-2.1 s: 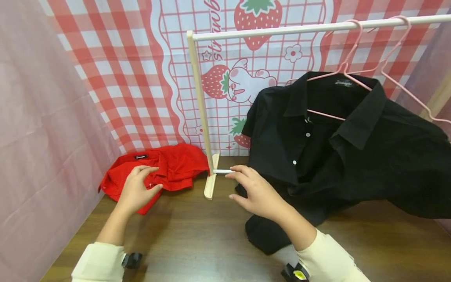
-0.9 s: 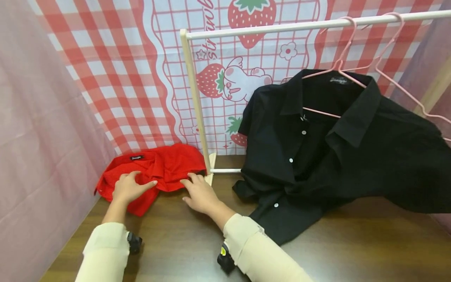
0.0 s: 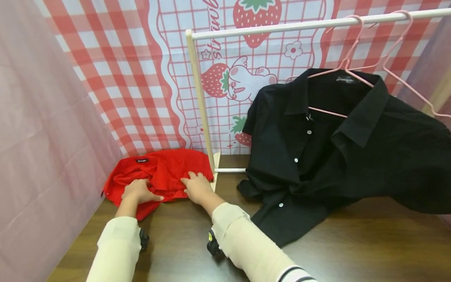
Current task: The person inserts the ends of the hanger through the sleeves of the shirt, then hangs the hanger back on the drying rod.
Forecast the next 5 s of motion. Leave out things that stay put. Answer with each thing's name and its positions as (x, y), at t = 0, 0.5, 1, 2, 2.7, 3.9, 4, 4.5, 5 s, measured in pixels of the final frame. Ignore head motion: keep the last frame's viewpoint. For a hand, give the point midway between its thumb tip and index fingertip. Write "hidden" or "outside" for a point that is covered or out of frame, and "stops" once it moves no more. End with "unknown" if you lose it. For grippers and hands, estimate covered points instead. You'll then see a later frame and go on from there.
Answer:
red shirt: (159, 176) (158, 186) (161, 197) (164, 211) (173, 215) (173, 217) (173, 217) (178, 217) (186, 218)
left hand: (161, 191) (159, 199) (157, 210) (162, 226) (164, 229) (131, 201) (133, 200) (144, 205) (156, 198)
right hand: (188, 185) (188, 202) (188, 213) (196, 232) (207, 242) (214, 189) (213, 189) (216, 198) (224, 196)

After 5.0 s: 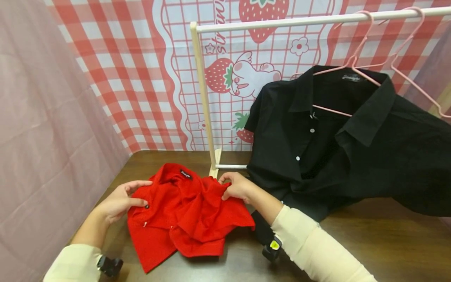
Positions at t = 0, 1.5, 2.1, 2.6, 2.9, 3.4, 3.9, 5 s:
red shirt: (187, 213) (242, 200) (269, 195) (272, 201) (272, 201) (272, 201) (271, 201) (260, 178)
left hand: (156, 193) (201, 178) (230, 178) (236, 188) (235, 188) (228, 180) (232, 180) (187, 137)
right hand: (225, 193) (283, 178) (312, 176) (314, 183) (315, 182) (317, 182) (291, 205) (335, 141)

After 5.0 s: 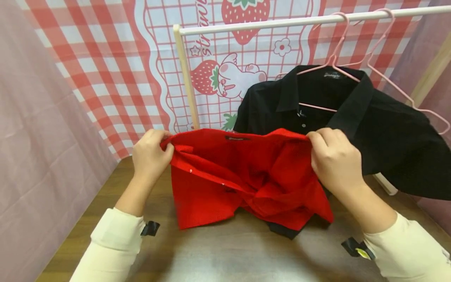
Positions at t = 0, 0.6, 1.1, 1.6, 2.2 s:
red shirt: (248, 176) (261, 181) (261, 195) stops
left hand: (175, 139) (211, 160) (219, 182) (214, 181) (212, 184)
right hand: (317, 137) (334, 147) (316, 179) (320, 178) (394, 116)

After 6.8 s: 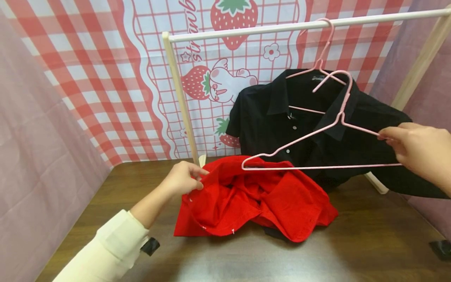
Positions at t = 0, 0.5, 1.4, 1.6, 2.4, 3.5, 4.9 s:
pink hanger: (340, 139) (289, 164) (246, 174) (241, 174) (227, 168) (226, 162) (232, 170)
left hand: (209, 180) (217, 175) (225, 172) (225, 172) (213, 170) (214, 161) (214, 172)
right hand: (388, 139) (341, 166) (291, 182) (290, 181) (321, 171) (322, 159) (278, 181)

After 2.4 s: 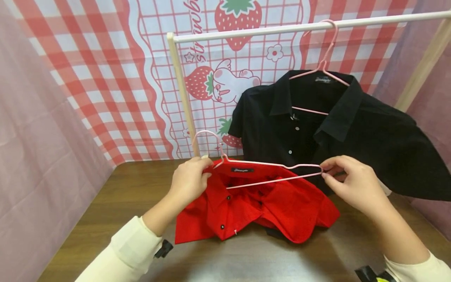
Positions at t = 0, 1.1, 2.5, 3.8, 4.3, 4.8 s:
red shirt: (255, 200) (259, 193) (254, 195) (255, 190) (260, 188) (257, 192)
pink hanger: (230, 168) (229, 162) (235, 170) (217, 165) (209, 163) (220, 166)
left hand: (216, 170) (217, 161) (217, 172) (206, 169) (198, 165) (207, 166)
right hand: (324, 172) (325, 160) (281, 181) (325, 171) (355, 153) (338, 154)

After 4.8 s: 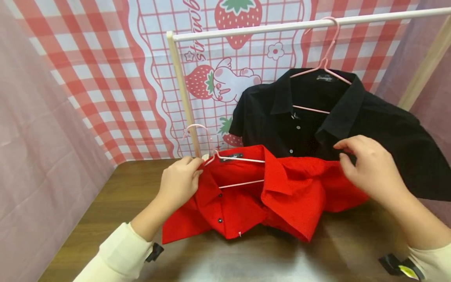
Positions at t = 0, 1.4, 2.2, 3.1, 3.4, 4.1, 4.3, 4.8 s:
red shirt: (257, 192) (257, 200) (255, 197) (256, 196) (260, 197) (263, 199) (265, 200) (267, 197)
pink hanger: (220, 165) (237, 168) (227, 166) (241, 157) (251, 157) (252, 158) (259, 161) (262, 158)
left hand: (207, 166) (218, 170) (214, 164) (226, 150) (229, 152) (227, 161) (230, 161) (233, 156)
right hand: (339, 154) (283, 184) (299, 172) (313, 185) (321, 183) (321, 179) (314, 180) (319, 176)

